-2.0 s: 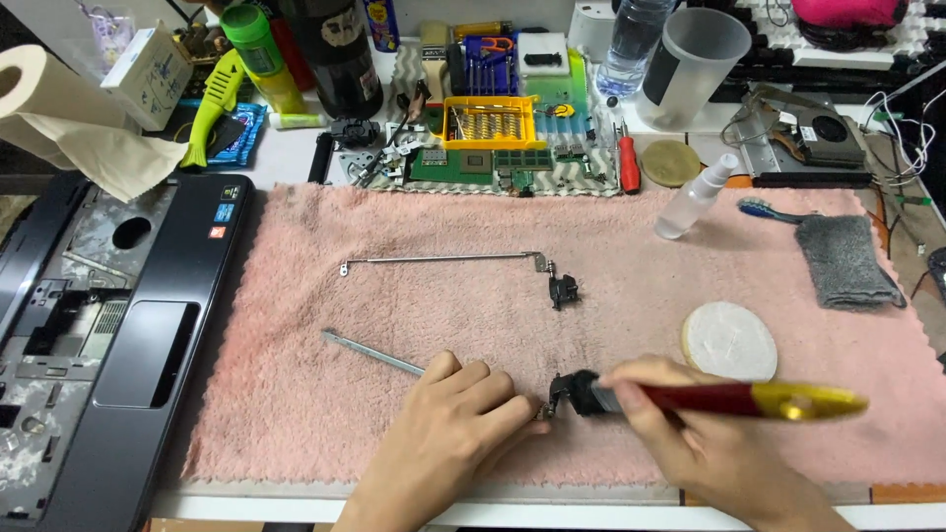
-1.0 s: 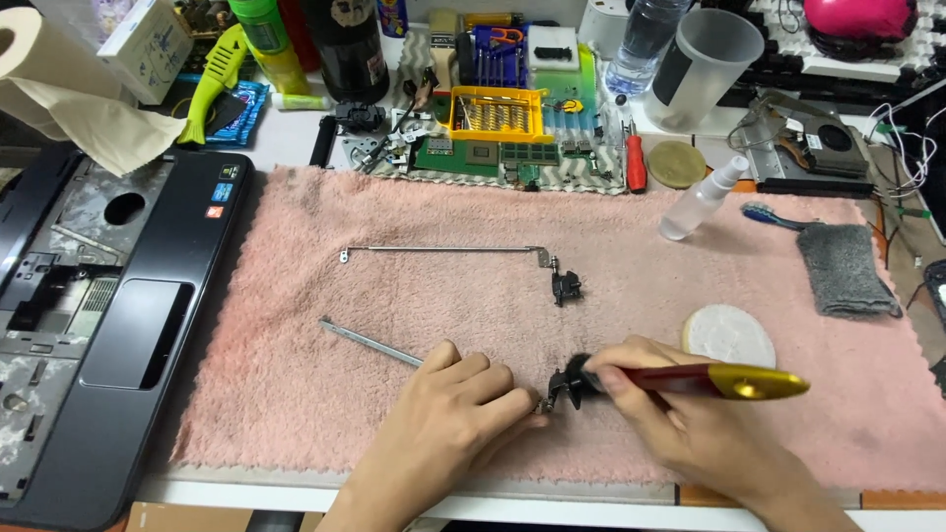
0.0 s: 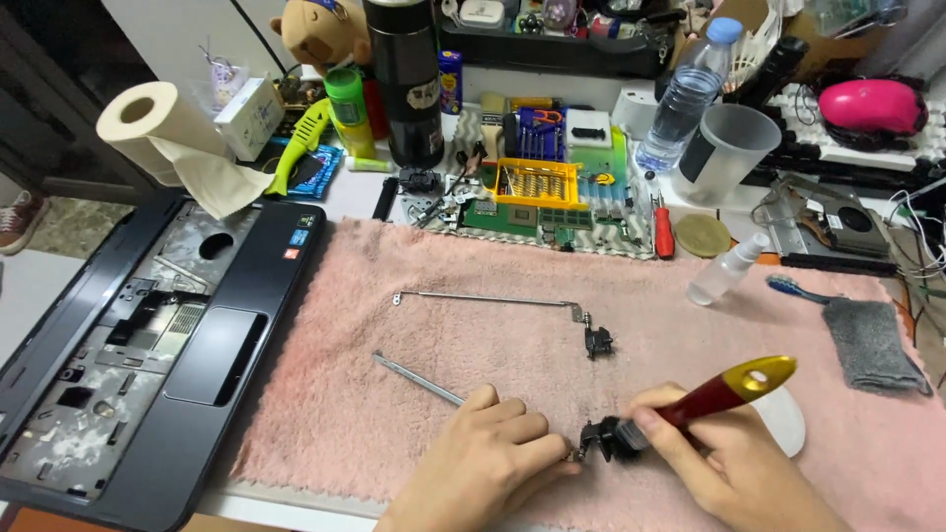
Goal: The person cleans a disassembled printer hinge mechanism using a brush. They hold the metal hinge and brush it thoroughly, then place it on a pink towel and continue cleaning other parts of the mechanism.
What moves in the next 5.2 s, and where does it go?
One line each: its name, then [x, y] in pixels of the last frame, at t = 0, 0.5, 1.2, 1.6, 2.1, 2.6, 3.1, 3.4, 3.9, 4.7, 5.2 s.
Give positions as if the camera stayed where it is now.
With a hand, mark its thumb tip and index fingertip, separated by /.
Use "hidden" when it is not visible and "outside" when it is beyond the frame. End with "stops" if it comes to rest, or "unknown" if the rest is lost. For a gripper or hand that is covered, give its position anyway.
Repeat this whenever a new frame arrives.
paintbrush with red and yellow handle: [702, 402] [721, 406] [728, 402] [718, 392] [727, 367] [720, 390] [712, 406] [708, 391] [725, 370] [645, 448] [672, 526]
left hand: [584, 462]/[550, 457] [582, 462]/[549, 459] [578, 460]/[541, 462] [580, 460]/[539, 462] [580, 460]/[542, 460] [580, 462]/[544, 461] [582, 463]/[540, 461] [582, 463]/[542, 462] [580, 473]/[544, 469] stops
right hand: [643, 422]/[623, 420] [654, 417]/[626, 414] [659, 404]/[628, 410] [655, 397]/[630, 411] [674, 366]/[642, 391] [664, 394]/[636, 427] [660, 417]/[644, 447] [659, 408]/[640, 428] [666, 384]/[643, 413] [593, 456]/[602, 463] [614, 510]/[596, 489]

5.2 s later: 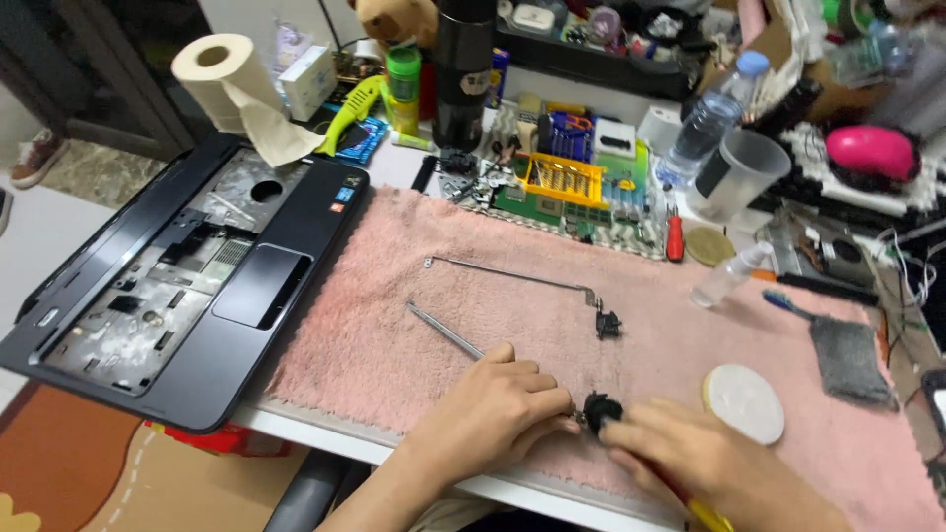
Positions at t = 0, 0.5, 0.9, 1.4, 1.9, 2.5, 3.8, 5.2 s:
paintbrush with red and yellow handle: [665, 473] [666, 330] [656, 322] [806, 343] [775, 385] [615, 341] [696, 390] [782, 426]
metal hinge with long arm: [482, 356] [480, 357] [479, 357] [479, 372] [476, 382] [462, 374] [482, 361] [564, 402]
left hand: [580, 421]/[547, 420] [580, 426]/[542, 421] [580, 425]/[546, 416] [585, 378]/[558, 379] [550, 371]/[552, 344] [512, 372]/[522, 371] [555, 389]/[548, 398] [557, 337]/[578, 324]
right hand: [614, 456]/[600, 439] [631, 344]/[607, 362] [617, 336]/[600, 357] [717, 335]/[704, 312] [672, 377]/[661, 357] [573, 364]/[563, 360] [622, 388]/[615, 383] [671, 415]/[651, 405]

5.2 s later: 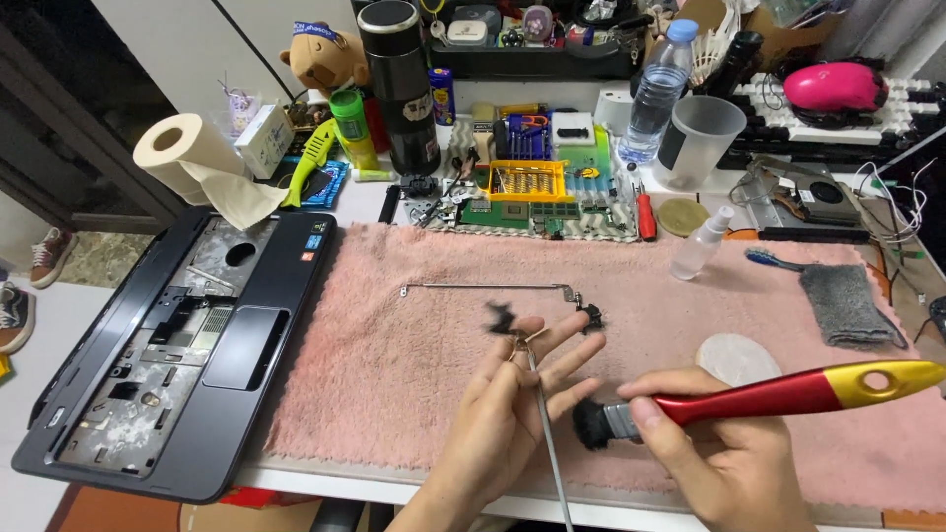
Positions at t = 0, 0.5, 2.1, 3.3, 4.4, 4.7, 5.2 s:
paintbrush with red and yellow handle: [754, 399] [715, 405] hidden outside [607, 287] [650, 343] [807, 376]
metal hinge with long arm: [542, 411] [560, 467] [502, 428] [494, 492] [480, 376] stops
metal hinge with long arm: [500, 287] [500, 287] [500, 287] [500, 287] [500, 287] [586, 326] [534, 302]
left hand: [526, 347]/[544, 330] [554, 384]/[578, 365] [469, 303]/[492, 308] [397, 400]/[425, 460] [353, 282]/[356, 270] [492, 338]/[517, 320] [584, 414]/[593, 389]
right hand: [644, 407]/[627, 399] [613, 419]/[590, 405] unknown

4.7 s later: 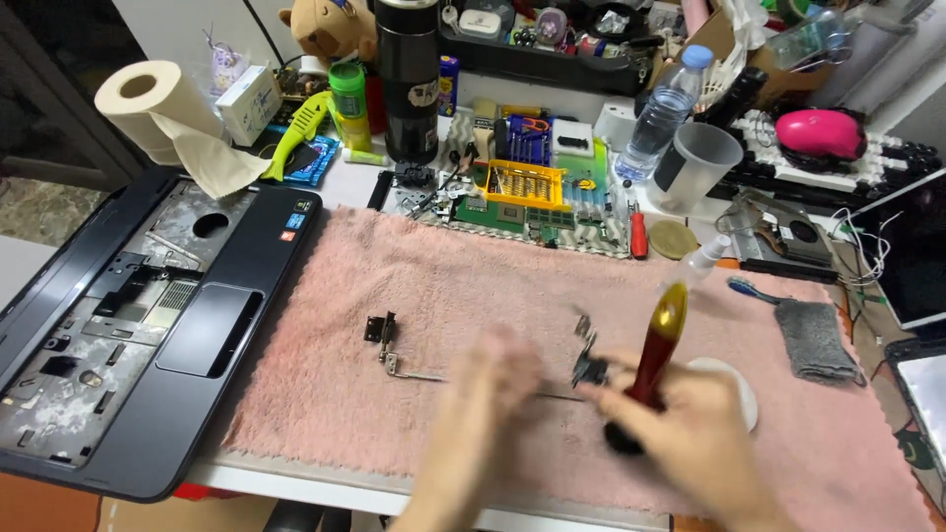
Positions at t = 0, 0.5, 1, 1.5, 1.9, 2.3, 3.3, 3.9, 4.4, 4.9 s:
paintbrush with red and yellow handle: [650, 366] [811, 417] [815, 450] [839, 492] [872, 430] [863, 419] [852, 470] outside outside [878, 432]
metal hinge with long arm: [585, 343] [544, 316] [607, 391] [642, 383] [640, 422] [626, 431] [581, 357] [651, 370] [630, 363] [563, 328]
left hand: [494, 347]/[515, 329] [588, 437]/[595, 410] [614, 469]/[573, 496] [643, 516]/[550, 511] outside/[542, 524] [593, 523]/[536, 515] [552, 412]/[541, 454] [534, 400]/[586, 491] [530, 395]/[570, 483] [493, 332]/[520, 417]
right hand: [591, 401]/[596, 393] [713, 422]/[689, 417] [685, 438]/[682, 412] [683, 453]/[686, 432] [727, 399]/[728, 381] [720, 399]/[713, 388] [721, 408]/[722, 379] [624, 476]/[630, 461] [628, 484]/[619, 449] [773, 361]/[771, 346]

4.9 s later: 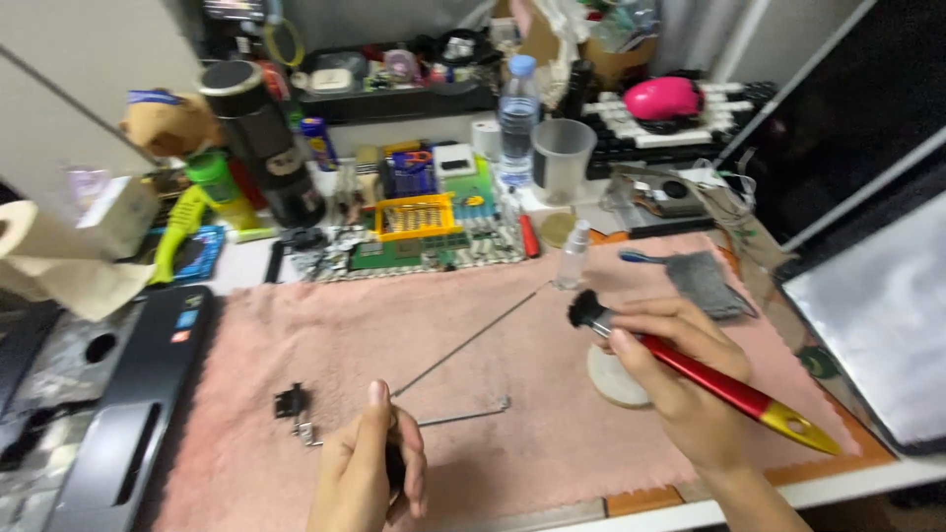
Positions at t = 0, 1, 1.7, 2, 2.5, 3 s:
paintbrush with red and yellow handle: [702, 375] [494, 395] stops
metal hinge with long arm: [423, 423] [423, 423] [365, 413] [354, 402] [422, 331] [506, 363]
metal hinge with long arm: [455, 352] [340, 401] [339, 429] [322, 410] [396, 332] [491, 361]
left hand: [379, 378]/[423, 453] [292, 378]/[316, 460] [231, 427]/[219, 459] [263, 445]/[296, 380] [333, 413]/[337, 387] [456, 445]/[484, 454]
right hand: [617, 333]/[613, 320] [413, 445]/[394, 391] [383, 432]/[373, 412] [384, 417]/[360, 401] [406, 404]/[378, 380] [435, 400]/[447, 414]

